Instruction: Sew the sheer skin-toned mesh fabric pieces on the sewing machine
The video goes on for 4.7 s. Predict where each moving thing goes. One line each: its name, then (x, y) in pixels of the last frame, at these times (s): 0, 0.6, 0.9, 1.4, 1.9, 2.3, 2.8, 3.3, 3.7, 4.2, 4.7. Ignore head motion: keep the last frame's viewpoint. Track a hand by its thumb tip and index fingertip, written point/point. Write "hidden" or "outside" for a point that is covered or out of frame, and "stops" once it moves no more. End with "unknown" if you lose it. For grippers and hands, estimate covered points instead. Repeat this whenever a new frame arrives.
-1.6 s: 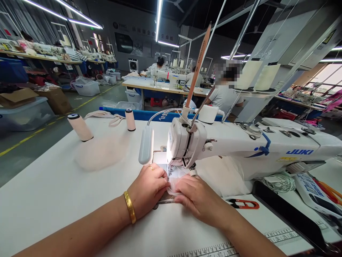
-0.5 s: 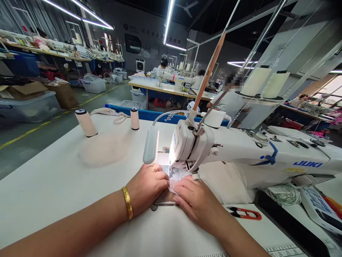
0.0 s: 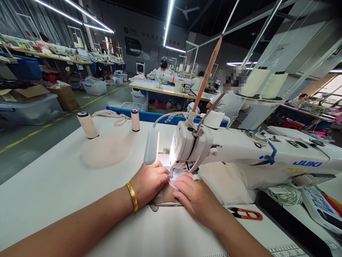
sheer skin-toned mesh piece: (174, 178) (171, 177) (169, 180) (172, 184) (172, 179) (170, 174) (165, 175) (120, 233) (105, 230) (96, 156) (101, 155)
left hand: (167, 176)/(169, 180) (168, 181)/(163, 178) (167, 196)/(166, 198) (169, 197)/(171, 203) (165, 188)/(173, 191) (166, 177)/(169, 182) (158, 176)/(160, 183) (114, 191)/(118, 207) (108, 206)/(109, 204) (88, 134)/(89, 140) (79, 133)/(82, 131)
right hand: (177, 191)/(177, 196) (180, 187)/(175, 188) (179, 192)/(170, 189) (183, 194)/(180, 202) (184, 189)/(173, 190) (183, 185)/(173, 178) (181, 187)/(170, 185) (138, 208)/(144, 211) (107, 204)/(124, 213) (109, 143)/(117, 149) (116, 135)/(118, 139)

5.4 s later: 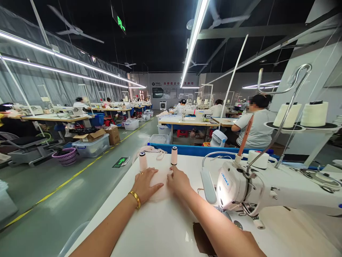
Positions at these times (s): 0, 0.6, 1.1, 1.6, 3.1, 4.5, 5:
sheer skin-toned mesh piece: (161, 187) (165, 184) (168, 181) stops
sheer skin-toned mesh piece: hidden (282, 223) (288, 220) (293, 233) outside outside outside
right hand: (169, 176)/(169, 169) (179, 207)/(182, 203) (293, 239)/(287, 229) (308, 246)/(308, 250) outside (236, 241)/(236, 236) (240, 236)/(244, 244)

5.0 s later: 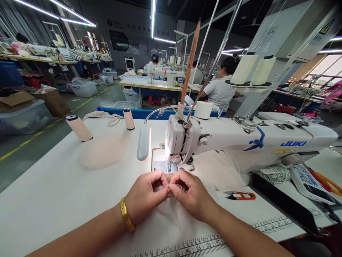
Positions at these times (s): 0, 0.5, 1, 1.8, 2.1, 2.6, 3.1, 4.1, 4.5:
sheer skin-toned mesh piece: (170, 207) (169, 207) (170, 206) (170, 208) (169, 208) (169, 201) (170, 196) (170, 190) (172, 173)
left hand: (173, 188)/(165, 190) (171, 189)/(163, 190) (170, 182)/(167, 189) (173, 184)/(167, 187) (170, 184)/(163, 190) (166, 179)/(167, 189) (166, 180)/(171, 182) (161, 192)/(164, 198) (163, 180)/(165, 182)
right hand: (172, 186)/(174, 190) (173, 185)/(175, 190) (170, 182)/(169, 182) (172, 182)/(173, 186) (172, 182)/(173, 187) (176, 176)/(174, 179) (178, 175)/(171, 178) (173, 209)/(176, 196) (181, 173)/(177, 177)

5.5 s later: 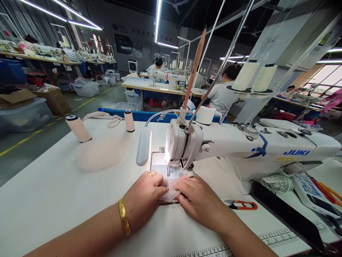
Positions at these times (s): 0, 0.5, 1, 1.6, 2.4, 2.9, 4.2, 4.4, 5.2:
sheer skin-toned mesh piece: (170, 190) (170, 183) (172, 182) (171, 182) (170, 179) (169, 175) (171, 190) (171, 186) (171, 184)
left hand: (161, 187)/(166, 196) (161, 180)/(168, 186) (163, 184)/(168, 192) (162, 185)/(168, 192) (160, 179)/(166, 188) (162, 177)/(164, 181) (164, 188)/(166, 196) (165, 183)/(166, 190) (160, 189)/(167, 200)
right hand: (181, 194)/(177, 196) (176, 187)/(170, 188) (176, 188)/(176, 198) (180, 189)/(177, 198) (179, 185)/(170, 184) (179, 183)/(169, 180) (186, 189)/(177, 192) (186, 186)/(175, 183) (185, 194)/(181, 201)

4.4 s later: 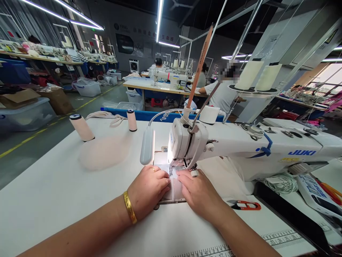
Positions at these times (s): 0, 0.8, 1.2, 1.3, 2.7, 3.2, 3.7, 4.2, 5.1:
sheer skin-toned mesh piece: (174, 186) (173, 183) (173, 179) (173, 179) (171, 172) (166, 172) (151, 195) (163, 195) (170, 191)
left hand: (168, 182)/(169, 189) (163, 188)/(170, 199) (160, 186)/(170, 192) (161, 185)/(169, 192) (165, 176)/(169, 179) (162, 177)/(159, 179) (148, 181)/(145, 182) (153, 188)/(152, 185) (171, 183)/(168, 193)
right hand: (189, 185)/(178, 182) (187, 193)/(184, 200) (186, 189)/(174, 189) (186, 188)/(173, 189) (183, 182)/(173, 178) (181, 182)/(171, 181) (159, 207)/(147, 201) (176, 195)/(166, 199) (173, 185)/(172, 186)

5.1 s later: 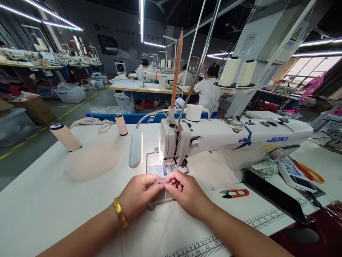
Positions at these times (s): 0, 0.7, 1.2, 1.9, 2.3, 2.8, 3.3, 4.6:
sheer skin-toned mesh piece: (164, 191) (165, 200) (165, 203) (165, 202) (165, 201) (164, 194) (163, 191) (162, 178)
left hand: (165, 183)/(163, 194) (166, 186)/(160, 191) (168, 188)/(167, 190) (159, 183)/(163, 182) (162, 187)/(166, 194) (159, 180)/(166, 182) (159, 177)/(165, 180) (156, 180)/(161, 185)
right hand: (166, 185)/(166, 186) (170, 185)/(173, 191) (170, 186)/(172, 193) (171, 182)/(171, 185) (171, 183)/(167, 189) (175, 181)/(168, 183) (174, 180)/(169, 184) (170, 177)/(169, 184)

